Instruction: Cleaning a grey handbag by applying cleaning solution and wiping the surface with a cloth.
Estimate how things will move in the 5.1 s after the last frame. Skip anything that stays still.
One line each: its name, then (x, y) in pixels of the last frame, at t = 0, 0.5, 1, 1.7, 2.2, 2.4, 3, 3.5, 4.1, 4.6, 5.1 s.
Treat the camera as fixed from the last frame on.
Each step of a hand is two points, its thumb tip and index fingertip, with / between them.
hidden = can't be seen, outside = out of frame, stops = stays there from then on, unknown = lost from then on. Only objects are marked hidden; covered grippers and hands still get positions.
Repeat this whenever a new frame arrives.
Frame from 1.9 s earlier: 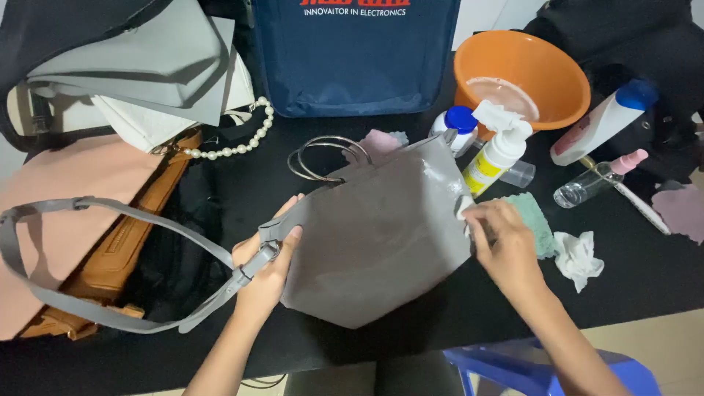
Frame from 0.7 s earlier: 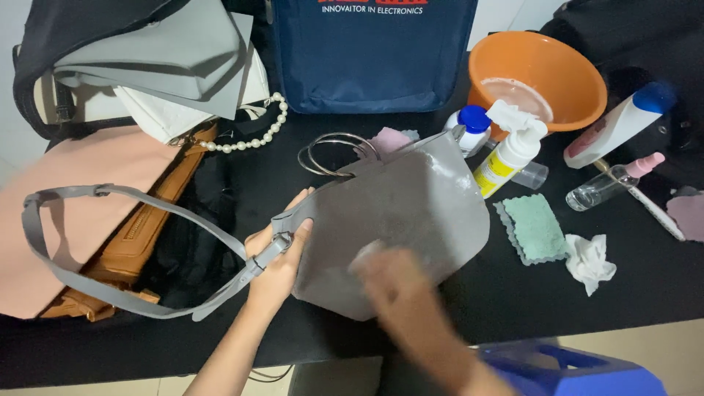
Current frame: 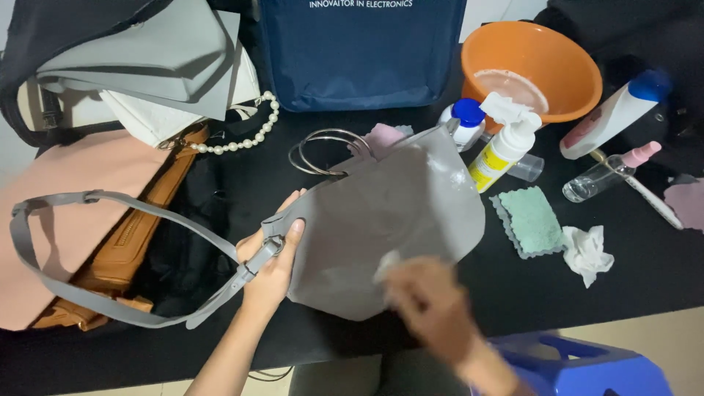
small white wiping cloth: (387, 266) (396, 266) (380, 274) (447, 183) (394, 173) (402, 176) (428, 185) (390, 230) (452, 200) (414, 208) (347, 187)
left hand: (301, 224)/(297, 201) (300, 224)/(292, 195) (298, 223)/(292, 196) (298, 220)/(298, 196) (296, 223)/(295, 203) (295, 222)/(295, 204) (296, 223)/(296, 200) (298, 224)/(302, 206) (299, 225)/(299, 204) (294, 220)/(294, 195) (273, 217)/(292, 202)
right hand: (393, 288)/(385, 281) (399, 286)/(395, 280) (387, 296)/(375, 292) (452, 190)/(449, 187) (393, 175)/(391, 167) (420, 157)/(425, 149) (423, 206)/(422, 199) (394, 246)/(389, 240) (453, 215)/(452, 205) (415, 219)/(413, 214) (349, 197)/(346, 195)

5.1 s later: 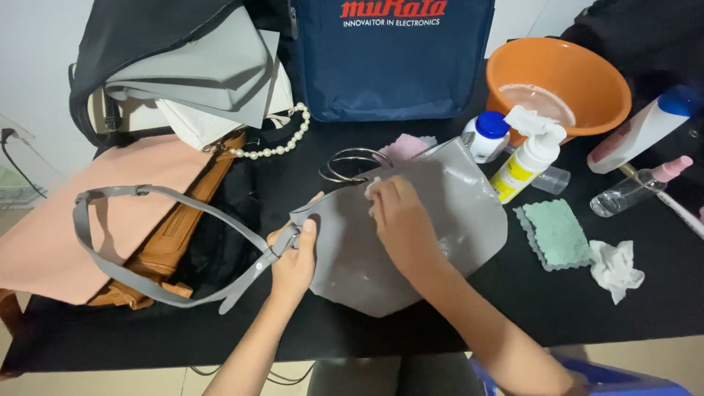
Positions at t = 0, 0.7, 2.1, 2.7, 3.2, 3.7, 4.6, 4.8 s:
small white wiping cloth: (373, 190) (330, 256) (349, 237) (400, 209) (412, 165) (414, 168) (425, 212) (437, 183)
left hand: (306, 213)/(323, 202) (300, 219)/(310, 252) (327, 217)/(316, 249) (324, 216)/(313, 245) (330, 208)/(316, 244) (329, 212)/(313, 249) (322, 211)/(307, 248) (323, 216)/(308, 250)
right hand: (375, 200)/(372, 197) (332, 276)/(327, 269) (344, 258)/(343, 253) (394, 222)/(395, 218) (414, 170)/(411, 166) (420, 177)/(414, 175) (423, 224)/(421, 221) (437, 200)/(435, 200)

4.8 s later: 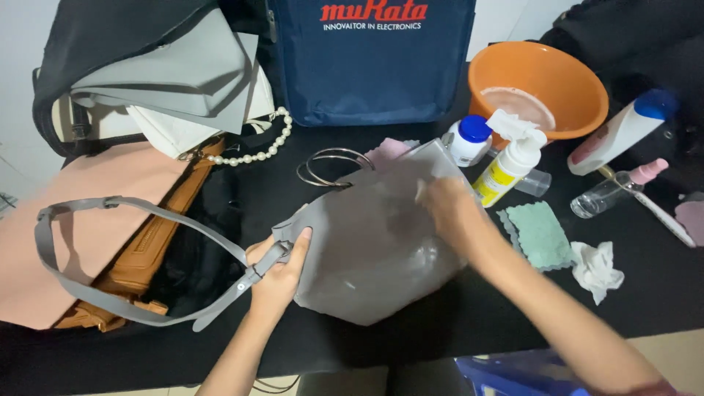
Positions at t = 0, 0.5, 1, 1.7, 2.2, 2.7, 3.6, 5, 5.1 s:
small white wiping cloth: (421, 190) (420, 145) (384, 252) (357, 271) (365, 264) (372, 253) (441, 220) (406, 220) (414, 209)
left hand: (305, 228)/(290, 264) (308, 221)/(297, 262) (307, 233)/(301, 213) (304, 234)/(301, 213) (307, 222)/(306, 252) (305, 234)/(303, 217) (302, 233)/(300, 215) (307, 223)/(298, 265) (309, 224)/(296, 267)
right hand: (422, 208)/(420, 208) (428, 154)/(429, 162) (393, 276)/(378, 272) (366, 297)/(355, 288) (360, 280)/(351, 272) (368, 270)/(359, 258) (439, 234)/(442, 234) (405, 246)/(394, 235) (418, 229)/(412, 223)

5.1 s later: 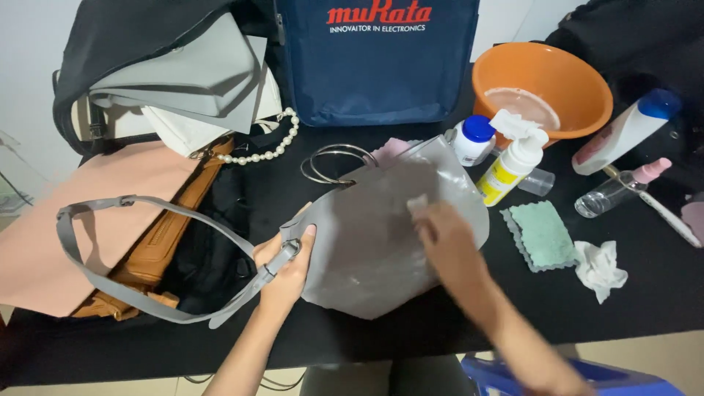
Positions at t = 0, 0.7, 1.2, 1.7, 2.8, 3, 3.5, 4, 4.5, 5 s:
small white wiping cloth: (418, 205) (397, 162) (406, 223) (350, 261) (368, 275) (462, 213) (357, 286) (405, 236) (461, 193) (461, 186)
left hand: (315, 217)/(303, 258) (315, 216)/(316, 243) (312, 226)/(314, 223) (310, 229)/(306, 209) stops
right hand: (422, 224)/(416, 218) (399, 174)/(396, 175) (404, 240)/(400, 238) (355, 282)/(345, 281) (366, 300)/(364, 295) (462, 228)/(469, 236) (357, 312)/(350, 306) (402, 257)/(396, 251) (465, 210)/(457, 208) (460, 203)/(455, 200)

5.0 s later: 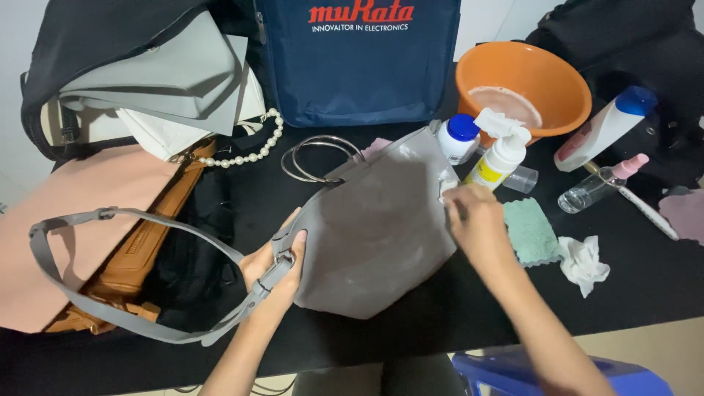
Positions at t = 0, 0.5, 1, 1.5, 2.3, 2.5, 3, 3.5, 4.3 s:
grey handbag with metal ring handles: (374, 223) (383, 222) (377, 223) (358, 227) (357, 219) stops
small white wiping cloth: (447, 186) (314, 234) (347, 216) (403, 198) (497, 69) (532, 115) (515, 106) (517, 96) (484, 90)
left hand: (299, 231)/(295, 213) (297, 236)/(286, 264) (291, 224)/(286, 253) (257, 240)/(273, 233) (270, 333)/(241, 307) (301, 349)/(286, 325) (306, 329)/(289, 307) (299, 330)/(287, 301) (300, 327)/(285, 303)
right hand: (446, 202)/(441, 200) (327, 241)/(316, 241) (363, 211)/(352, 203) (428, 175)/(399, 177) (512, 65)/(519, 57) (525, 109)/(541, 104) (505, 114)/(529, 116) (517, 84)/(518, 85) (509, 95)/(501, 83)

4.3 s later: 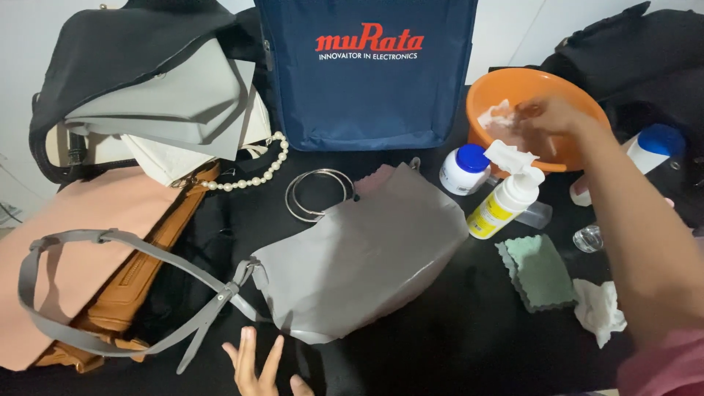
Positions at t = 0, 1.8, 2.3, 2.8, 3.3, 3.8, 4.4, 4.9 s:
small white wiping cloth: (498, 117) (540, 108) (547, 124) hidden hidden hidden hidden hidden
left hand: (295, 367)/(282, 338) (287, 375)/(260, 345) (286, 375)/(262, 344) (278, 373)/(263, 343) (277, 373)/(266, 344) (282, 372)/(265, 343) (288, 368)/(269, 339) (285, 368)/(269, 336)
right hand: (524, 123)/(516, 109) (545, 93)/(533, 95) (562, 96)/(574, 88) (564, 81)/(561, 84) (575, 58)/(568, 89) (577, 41)/(578, 50) (573, 55)/(562, 85) unknown

